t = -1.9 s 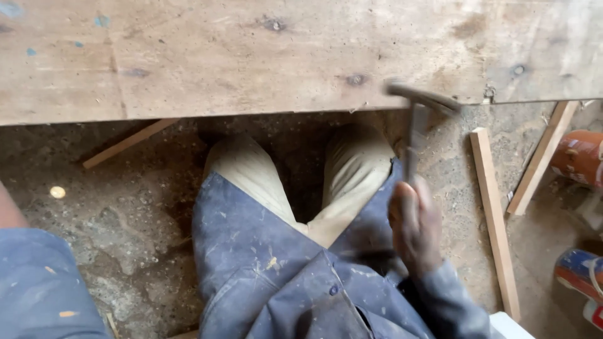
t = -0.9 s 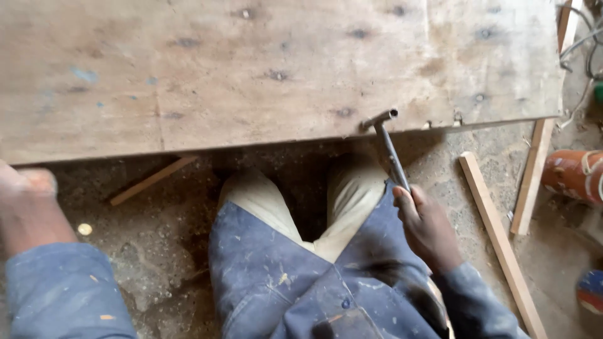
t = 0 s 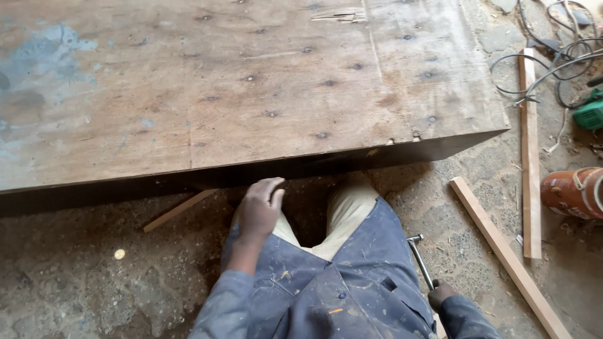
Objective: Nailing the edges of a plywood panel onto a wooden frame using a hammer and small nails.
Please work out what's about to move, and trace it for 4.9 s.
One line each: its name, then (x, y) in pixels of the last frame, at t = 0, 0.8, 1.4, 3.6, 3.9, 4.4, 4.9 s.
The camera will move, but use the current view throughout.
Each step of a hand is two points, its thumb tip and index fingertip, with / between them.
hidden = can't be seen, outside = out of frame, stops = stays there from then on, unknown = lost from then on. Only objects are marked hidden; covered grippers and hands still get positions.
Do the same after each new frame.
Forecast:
metal hammer: (422, 264) (418, 279) (457, 164) hidden hidden hidden hidden
left hand: (279, 192)/(280, 179) (320, 164)/(332, 152) (335, 148)/(341, 132) outside outside outside outside
right hand: (434, 295)/(428, 288) (421, 304)/(425, 311) (451, 192)/(451, 198) outside/(457, 11) outside outside outside

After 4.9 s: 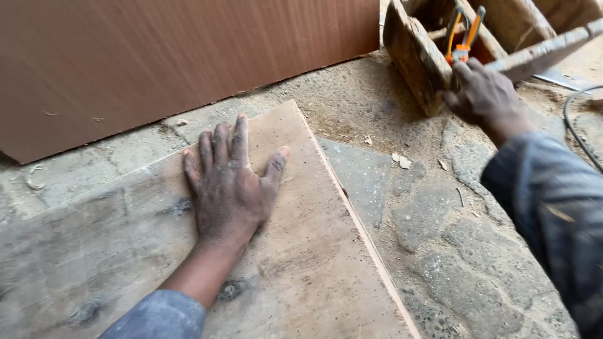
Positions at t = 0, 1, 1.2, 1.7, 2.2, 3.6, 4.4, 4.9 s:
wooden toolbox with compartments: (485, 42) (467, 227) stops
left hand: (282, 152)/(239, 118) (284, 139)/(242, 106) (282, 139)/(240, 104) (283, 136)/(243, 101) (286, 128)/(246, 98) (290, 119)/(255, 92) (288, 116)/(254, 91) (288, 124)/(257, 104)
right hand: (443, 91)/(460, 80) (458, 235)/(444, 230) (389, 213)/(371, 206) (372, 213)/(359, 212) (376, 208)/(372, 210) (390, 203)/(395, 206) (384, 200)/(392, 200) (403, 200)/(406, 201)

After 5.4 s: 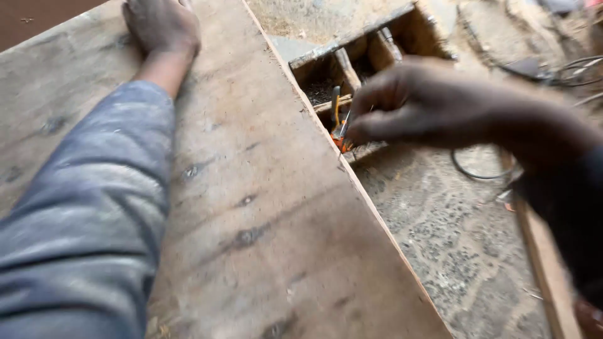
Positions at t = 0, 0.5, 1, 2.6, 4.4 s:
bunch of small nails: (347, 130) outside outside stops
right hand: (354, 141)/(360, 153) outside outside outside outside

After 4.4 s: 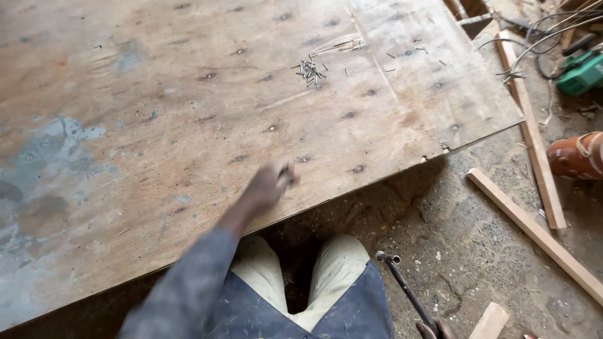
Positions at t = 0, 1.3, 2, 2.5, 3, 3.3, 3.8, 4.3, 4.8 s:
metal hammer: (407, 292) (365, 311) (352, 297) (346, 281) (302, 274) (280, 274) (282, 274) (322, 264) (336, 266)
small nail: hidden hidden (284, 223) (253, 241) (242, 245) (243, 246) (240, 249) hidden hidden
left hand: (294, 171)/(295, 180) outside (289, 224)/(288, 217) (257, 239)/(251, 236) (245, 246)/(239, 241) (246, 247)/(239, 241) (243, 248)/(233, 246) (122, 295)/(96, 301) (34, 326)/(44, 320)
right hand: (419, 326)/(425, 326) outside outside (363, 334)/(357, 334) (318, 326)/(317, 326) (294, 323)/(296, 324) (291, 324)/(296, 322) (333, 316)/(330, 315) (344, 316)/(341, 315)

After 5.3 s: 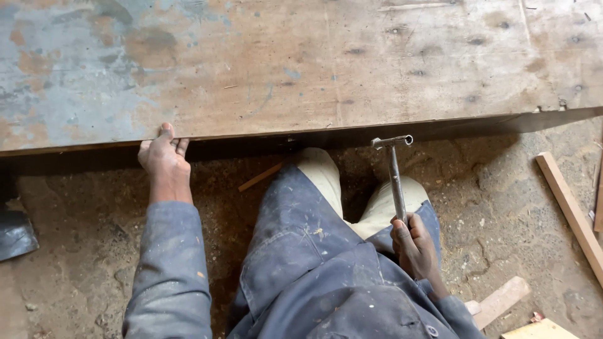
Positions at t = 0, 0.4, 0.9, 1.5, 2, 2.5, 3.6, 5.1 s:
metal hammer: (396, 179) (379, 180) (354, 158) (408, 162) (354, 152) (364, 153) (450, 220) hidden
left hand: (163, 126)/(160, 130) (161, 132)/(159, 135) (163, 135)/(153, 139) (168, 135)/(160, 140) (164, 132)/(158, 136) (162, 132)/(155, 137) (384, 69)/(380, 70) (268, 78)/(272, 76)
right hand: (399, 222)/(393, 222) (387, 222)/(383, 225) (362, 194)/(360, 201) (389, 205)/(379, 216) (363, 192)/(367, 204) (367, 195)/(368, 206) (449, 245)/(449, 249) unknown

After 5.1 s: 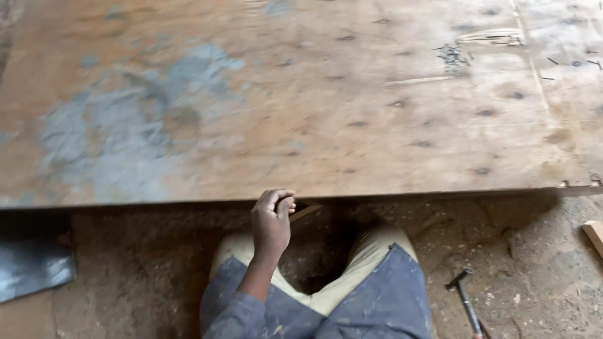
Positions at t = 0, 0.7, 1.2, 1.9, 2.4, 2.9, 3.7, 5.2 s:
metal hammer: hidden (333, 141) (327, 119) (333, 122) (318, 108) (246, 270) (162, 248) (164, 244)
small nail: hidden hidden hidden hidden hidden (145, 195) (155, 209) (155, 211)
left hand: (289, 197)/(293, 194) (171, 151)/(171, 141) (200, 133)/(203, 126) (207, 134)/(209, 129) (170, 144)/(171, 142) (158, 195)/(155, 191) (163, 206)/(159, 201) (142, 209)/(133, 200)

